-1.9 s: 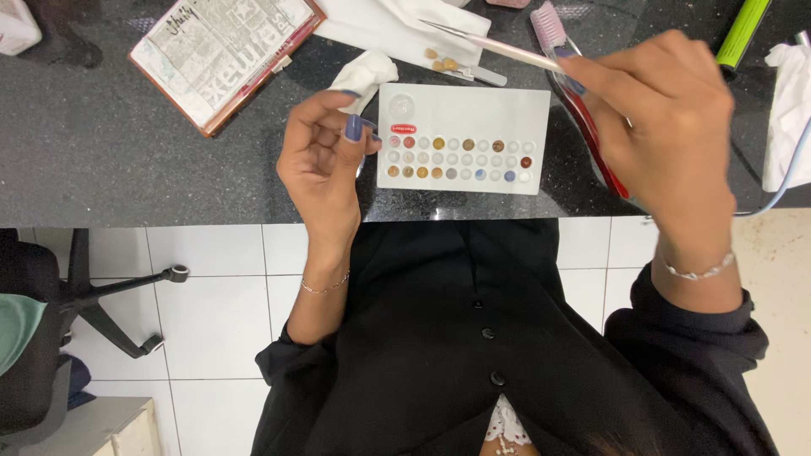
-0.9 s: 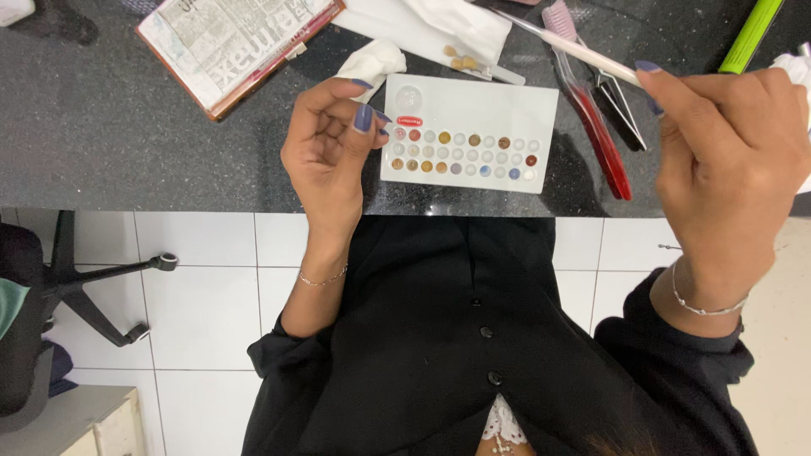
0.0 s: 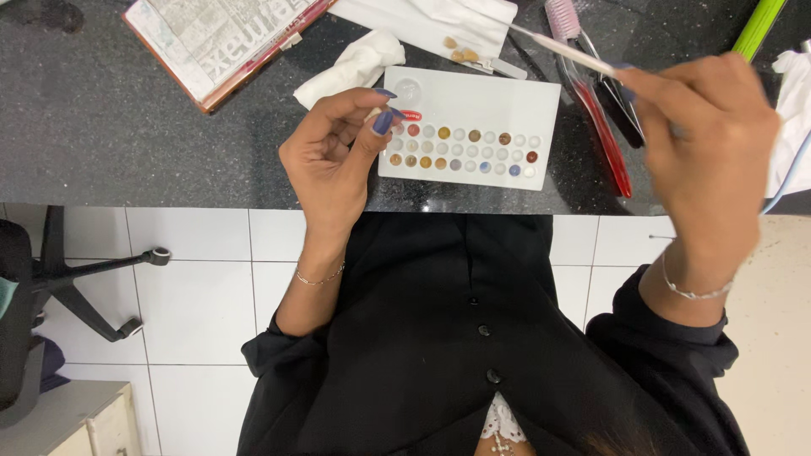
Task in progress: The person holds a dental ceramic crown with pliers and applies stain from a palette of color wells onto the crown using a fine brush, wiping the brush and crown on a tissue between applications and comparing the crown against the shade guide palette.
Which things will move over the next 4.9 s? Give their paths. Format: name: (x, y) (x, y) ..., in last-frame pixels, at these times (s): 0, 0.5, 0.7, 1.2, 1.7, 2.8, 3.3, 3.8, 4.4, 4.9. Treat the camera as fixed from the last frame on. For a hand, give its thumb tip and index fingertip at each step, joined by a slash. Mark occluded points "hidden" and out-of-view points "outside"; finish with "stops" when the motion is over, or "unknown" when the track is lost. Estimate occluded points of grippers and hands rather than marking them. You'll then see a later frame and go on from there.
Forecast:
fine brush with white handle: (608, 70) (500, 20) (531, 42) (541, 160) (539, 216) (672, 119) (719, 144) (688, 219) (717, 308) (670, 344)
metal cross-lock tweezers: (613, 96) (613, 96) (613, 96) (613, 96) (613, 96) (615, 78) (685, 88) (611, 227) (619, 303) (572, 333)
ceramic dental crown: (373, 115) (379, 118) (381, 119) (434, 165) hidden hidden (450, 172) (455, 168) (447, 213) (457, 231)
left hand: (383, 117)/(378, 95) (379, 120)/(377, 98) (390, 125)/(384, 100) (436, 170)/(436, 133) (480, 210)/(483, 193) (491, 214)/(490, 202) (441, 171)/(460, 150) (453, 191)/(461, 144) (425, 205)/(445, 202) (439, 226)/(459, 215)
right hand: (656, 107)/(636, 84) (567, 66)/(546, 45) (587, 82)/(573, 61) (609, 180)/(607, 168) (594, 272)/(584, 247) (614, 118)/(644, 94) (676, 124)/(694, 119) (611, 253)/(653, 242) (703, 377)/(678, 324) (593, 370)/(627, 356)

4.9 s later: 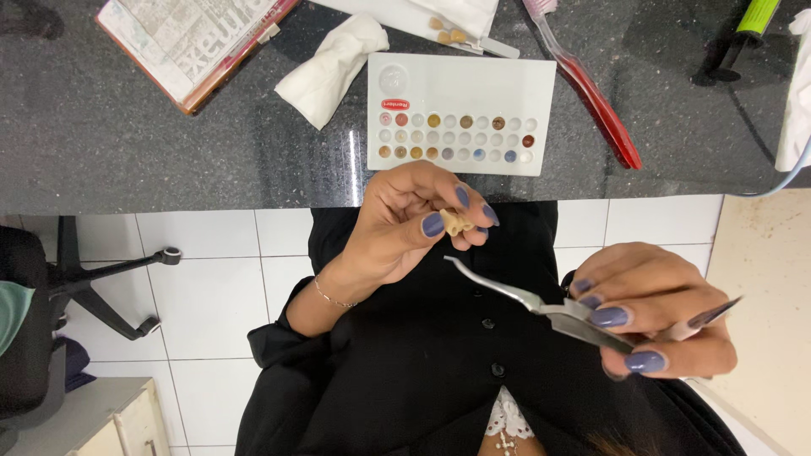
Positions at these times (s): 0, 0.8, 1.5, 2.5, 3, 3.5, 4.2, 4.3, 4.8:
fine brush with white handle: (682, 331) (693, 364) (696, 369) (793, 144) (710, 113) (619, 80) (607, 142) (668, 165) (723, 217)
metal cross-lock tweezers: (577, 324) (587, 333) (591, 341) hidden hidden hidden (529, 133) (578, 180) (625, 248)
ceramic dental crown: (455, 223) (471, 254) (471, 267) hidden hidden hidden hidden hidden hidden
crumpled white tissue: (329, 70) (329, 70) (329, 70) (329, 70) (329, 70) (329, 70) (370, 70) (414, 86) (496, 191)
left hand: (435, 218)/(456, 206) (456, 254)/(462, 240) (457, 268)/(455, 249) (439, 247)/(435, 231) (440, 216)/(430, 203) (292, 138)/(286, 106) (338, 149)/(339, 128) (361, 165)/(356, 147) (411, 230)/(394, 198)
right hand: (601, 359)/(636, 344) (626, 371)/(660, 365) (630, 377)/(667, 367) (665, 58)/(718, 43) unknown

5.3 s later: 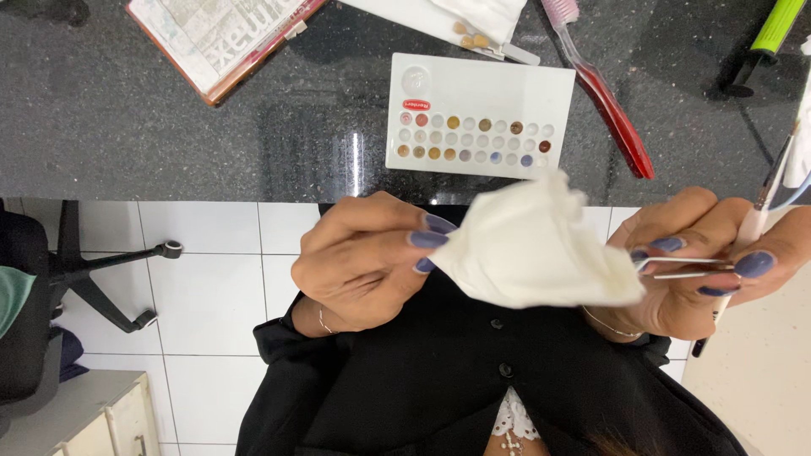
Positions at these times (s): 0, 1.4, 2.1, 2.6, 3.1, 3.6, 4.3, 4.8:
fine brush with white handle: (750, 231) (637, 197) (602, 214) (623, 228) (652, 248) (738, 320) (751, 354) (711, 358)
metal cross-lock tweezers: (665, 267) (600, 218) (554, 215) (557, 226) (619, 277) (650, 317) (660, 347) (629, 357)
ceramic dental crown: hidden hidden hidden hidden hidden hidden (286, 122) (466, 267)
crumpled white tissue: (535, 247) (528, 241) (483, 207) (473, 192) (520, 216) (533, 239) (290, 40) (319, 53)
left hand: (434, 256)/(425, 237) (464, 224)/(475, 214) (438, 206)/(447, 185) (439, 203)/(451, 176) (464, 243)/(491, 208) (465, 267)/(497, 224) (288, 123)/(256, 83) (462, 276)/(463, 252)
right hand: (706, 281)/(737, 258) (567, 218)/(603, 178) (547, 198)/(565, 188) (560, 257)/(592, 227) (646, 289)/(667, 272) (664, 334)/(723, 333) (675, 375)/(724, 366) (630, 358)/(711, 353)

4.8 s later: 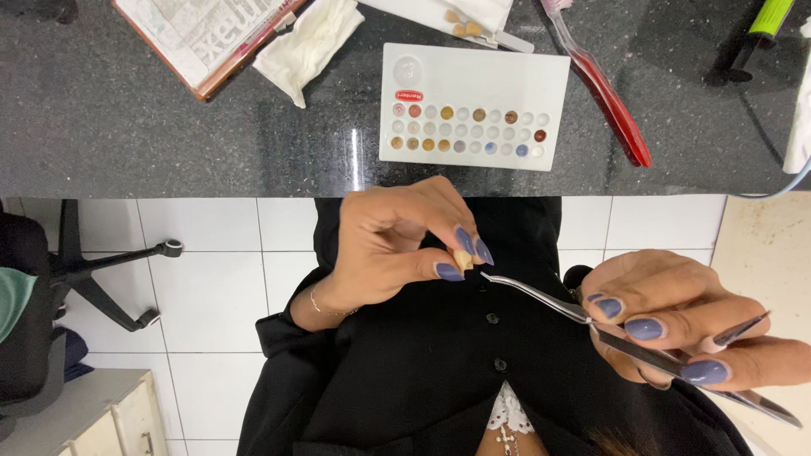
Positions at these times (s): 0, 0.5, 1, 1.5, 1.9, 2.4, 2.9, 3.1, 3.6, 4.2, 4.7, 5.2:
fine brush with white handle: (710, 346) (678, 341) (690, 331) (687, 355) (699, 293) (644, 202) (647, 251) (641, 246) (644, 267) (619, 271) (606, 281) (679, 228)
metal cross-lock tweezers: (627, 346) (614, 343) (624, 332) (617, 350) (626, 306) (592, 189) (589, 235) (583, 228) (568, 253) (536, 234) (519, 245) (452, 217)
ceramic dental crown: (463, 258) (470, 266) (474, 264) (478, 262) (481, 260) (473, 230) (460, 231) (455, 220) (445, 216) (420, 188) (408, 187) (354, 180)
left hand: (458, 268)/(458, 244) (461, 276)/(456, 250) (461, 275)/(467, 259) (465, 269)/(468, 251) (464, 252)/(478, 244) (463, 246)/(467, 220) (453, 242)/(459, 207) (446, 235)/(452, 199) (436, 221)/(441, 204) (410, 206)/(432, 165) (432, 220)/(426, 140) (449, 213)/(445, 187)
right hand: (629, 348)/(709, 341) (580, 332)/(668, 335) (596, 330)/(688, 325) (617, 353)/(692, 347) (631, 306)/(700, 279) (627, 197)/(629, 182) (623, 236)/(657, 218) (611, 236)/(644, 216) (592, 256)/(635, 236) (563, 261)/(573, 253) (542, 278)/(565, 281) (644, 204)/(699, 183)

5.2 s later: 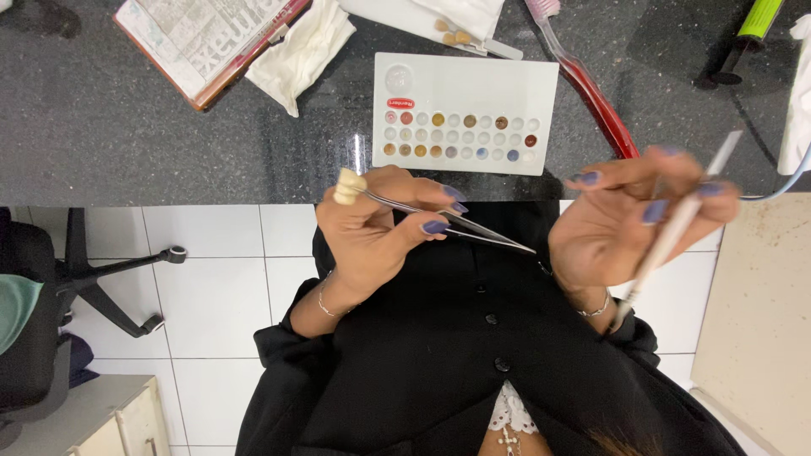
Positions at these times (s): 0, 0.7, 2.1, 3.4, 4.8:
fine brush with white handle: (674, 231) (675, 165) (683, 105) (670, 130) (646, 84)
metal cross-lock tweezers: (446, 222) (448, 203) (447, 244) (457, 233) (453, 240)
ceramic dental crown: (348, 186) (433, 160) (451, 212) (451, 172) (442, 176)
left hand: (443, 218)/(440, 193) (453, 195)/(454, 212) (451, 242)/(451, 235) (462, 214)/(459, 202) (455, 221)/(450, 205)
right hand: (639, 207)/(693, 186) (622, 127)/(639, 119) (636, 108)/(627, 99) (607, 143)/(592, 142) (581, 97)/(573, 110)

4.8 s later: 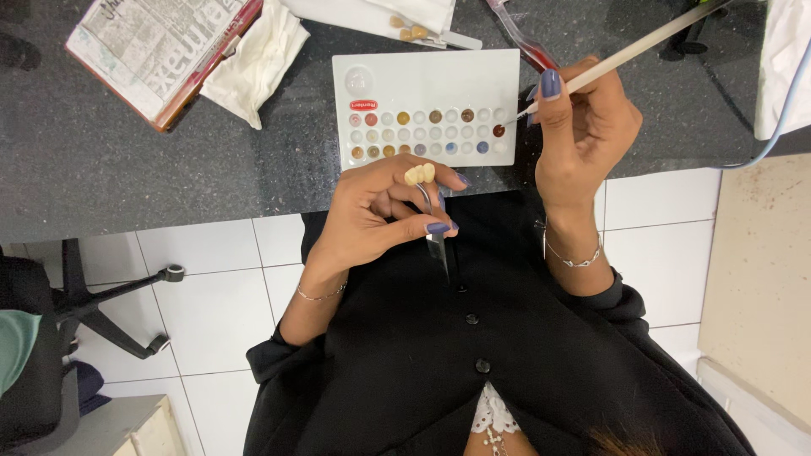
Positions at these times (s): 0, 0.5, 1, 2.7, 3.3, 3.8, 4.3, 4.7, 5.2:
fine brush with white handle: (615, 61) (616, 62) (655, 61) hidden (517, 69) (508, 79) (557, 96) (587, 171) (645, 120)
metal cross-lock tweezers: (437, 237) (431, 241) (369, 266) (327, 123) (282, 115) (282, 124) (264, 137) (354, 132) (327, 121)
ceramic dental crown: (419, 174) (433, 185) (359, 261) (400, 216) (389, 159) (391, 160) (378, 154) (446, 182) (431, 171)
left hand: (437, 218)/(430, 202) (435, 227)/(426, 216) (380, 262)/(373, 256) (385, 178)/(370, 166) (344, 132)/(351, 147) (336, 133)/(340, 143) (317, 146)/(156, 191) (389, 149)/(208, 128) (373, 142)/(206, 116)
right hand: (551, 80)/(545, 94) (547, 79)/(542, 99) (584, 81)/(572, 96) outside (519, 64)/(508, 48) (503, 98)/(493, 74) (566, 93)/(567, 71) (545, 122)/(576, 123) (550, 105)/(539, 107)

